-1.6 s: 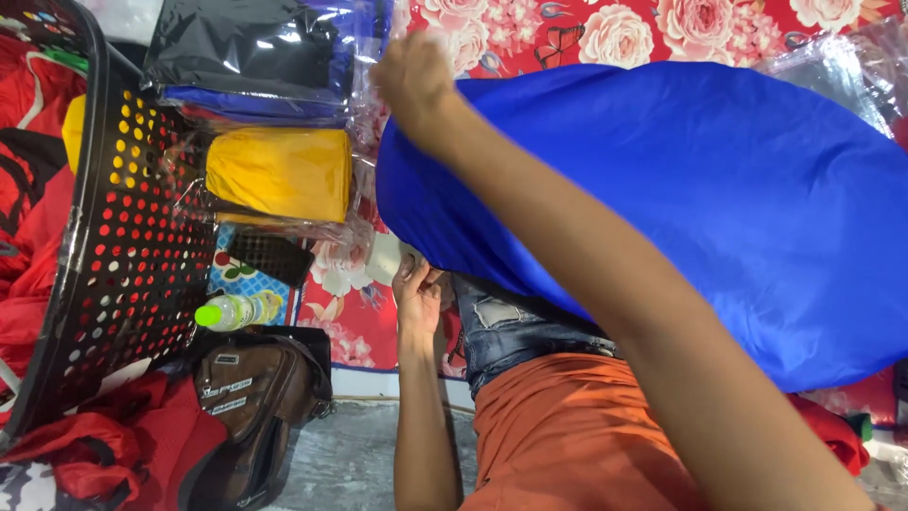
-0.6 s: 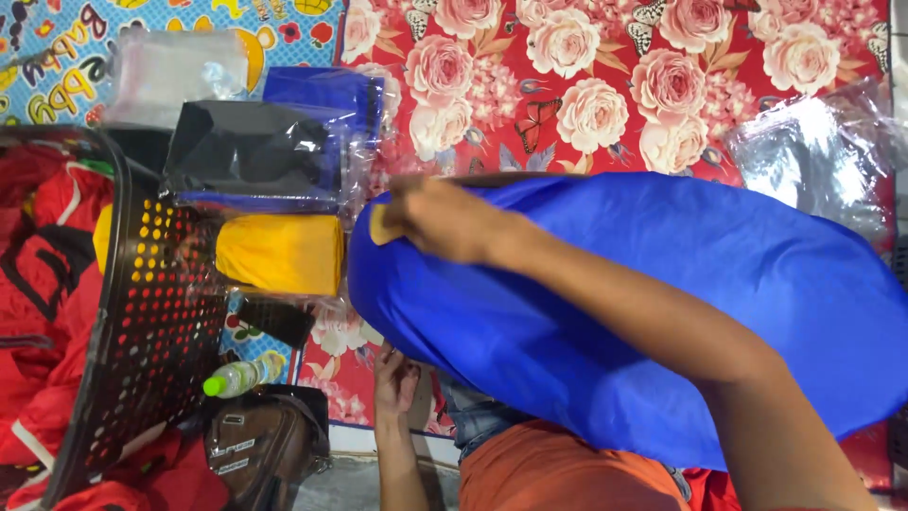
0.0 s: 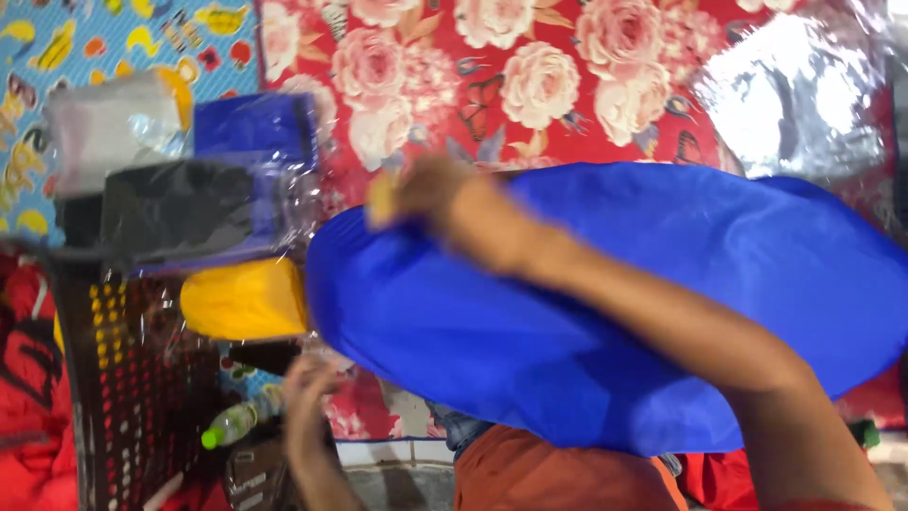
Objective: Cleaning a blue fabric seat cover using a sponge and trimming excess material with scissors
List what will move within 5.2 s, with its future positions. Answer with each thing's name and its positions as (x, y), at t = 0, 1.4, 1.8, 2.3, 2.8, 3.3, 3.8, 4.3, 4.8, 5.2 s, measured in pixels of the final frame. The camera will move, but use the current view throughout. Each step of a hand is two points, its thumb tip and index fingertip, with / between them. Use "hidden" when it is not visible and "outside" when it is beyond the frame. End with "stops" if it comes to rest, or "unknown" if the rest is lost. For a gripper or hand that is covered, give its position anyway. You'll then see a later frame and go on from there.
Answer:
yellow sponge: (382, 202) (703, 240) (723, 235) (721, 236) (696, 235) (489, 207) (626, 191) (643, 189) (847, 256) (889, 321)
blue fabric seat cover: (610, 305) (713, 329) (681, 325) (674, 323) (618, 320) (565, 304) (524, 307) (520, 300) (519, 303) (546, 306)
left hand: (330, 368)/(321, 353) (628, 236)/(627, 227) (605, 235)/(602, 227) (597, 217)/(592, 216) (572, 162)/(555, 178) (563, 149)/(551, 190) (557, 148)/(546, 186) (562, 146)/(549, 181) (591, 168)/(550, 186) (539, 202)/(542, 191)
right hand: (424, 223)/(395, 213) (715, 257)/(710, 247) (731, 258)/(733, 240) (733, 260)/(734, 242) (712, 259)/(707, 239) (515, 216)/(507, 210) (656, 196)/(640, 195) (675, 205)/(648, 196) (863, 273)/(859, 252) (901, 345)/(906, 319)

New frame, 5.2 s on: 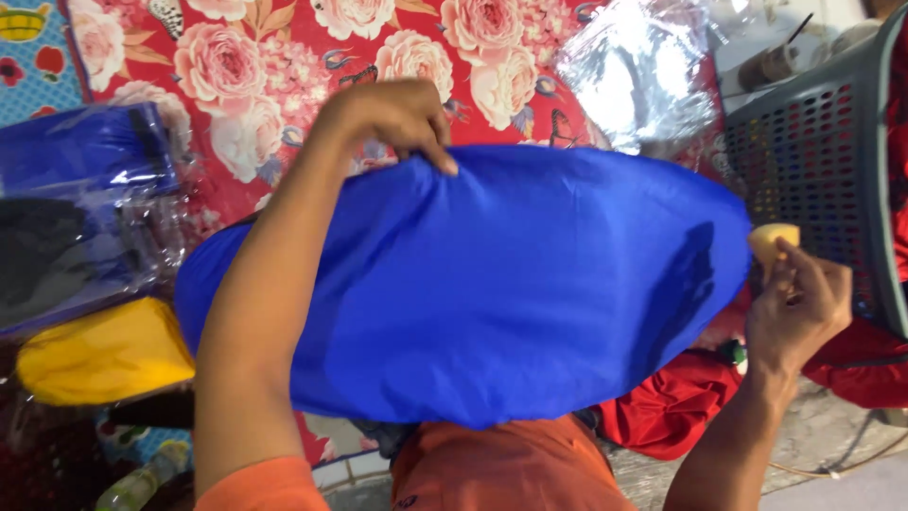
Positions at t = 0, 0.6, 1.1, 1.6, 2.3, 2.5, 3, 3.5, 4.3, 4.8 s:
yellow sponge: (773, 243) (591, 287) (494, 426) (554, 423) (528, 392) (522, 384) (508, 367) outside (561, 469) hidden
blue fabric seat cover: (468, 284) (511, 318) (487, 319) (485, 369) (494, 352) (506, 351) (496, 350) (511, 333) (495, 319) (515, 293)
left hand: (442, 172)/(445, 159) (432, 319)/(412, 313) (460, 483)/(461, 480) (504, 484)/(512, 427) (522, 435)/(496, 384) (504, 455)/(505, 403) (478, 483)/(465, 474) (470, 434)/(468, 418) (465, 424)/(471, 416) (454, 407)/(462, 414)
right hand: (783, 262)/(787, 239) (614, 307)/(606, 293) (478, 486)/(495, 449) (521, 457)/(533, 445) (499, 424)/(515, 414) (497, 415)/(511, 397) (525, 381)/(492, 371) (359, 507)/(363, 507) (588, 486)/(568, 469) (461, 494)/(473, 476)

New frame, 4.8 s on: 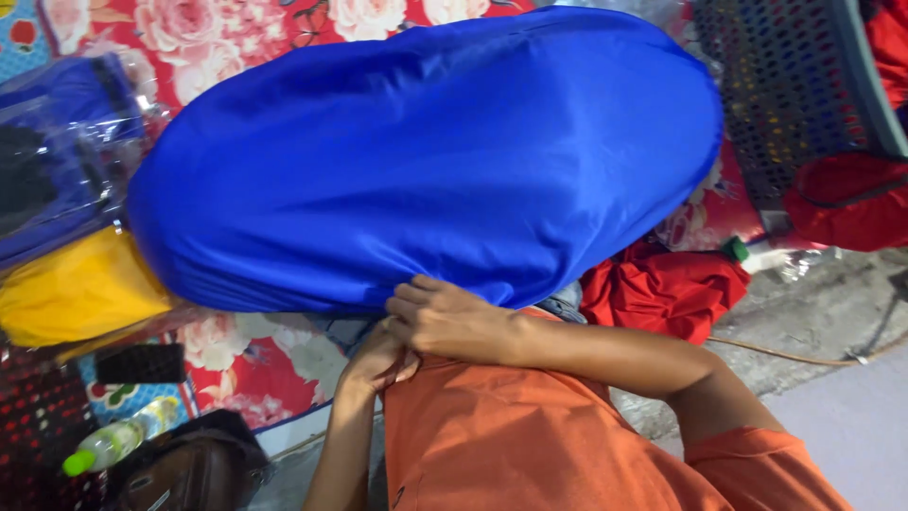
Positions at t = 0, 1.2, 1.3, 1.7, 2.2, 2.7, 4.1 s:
yellow sponge: hidden (665, 213) (607, 188) (344, 212) (614, 36) (305, 195) hidden
blue fabric seat cover: (433, 168) (424, 185) (427, 178) (470, 165) (445, 168) (456, 159) (436, 181)
left hand: (412, 335)/(421, 340) (421, 343)/(437, 342) (423, 343)/(432, 343) (444, 334)/(448, 288) (429, 312)/(436, 319) (437, 306)/(428, 324) (442, 310)/(444, 309)
right hand: (389, 341)/(402, 328) (673, 215)/(671, 205) (629, 200)/(626, 194) (375, 216)/(367, 220) (620, 62)/(614, 51) (341, 188)/(315, 183) (693, 221)/(701, 212)

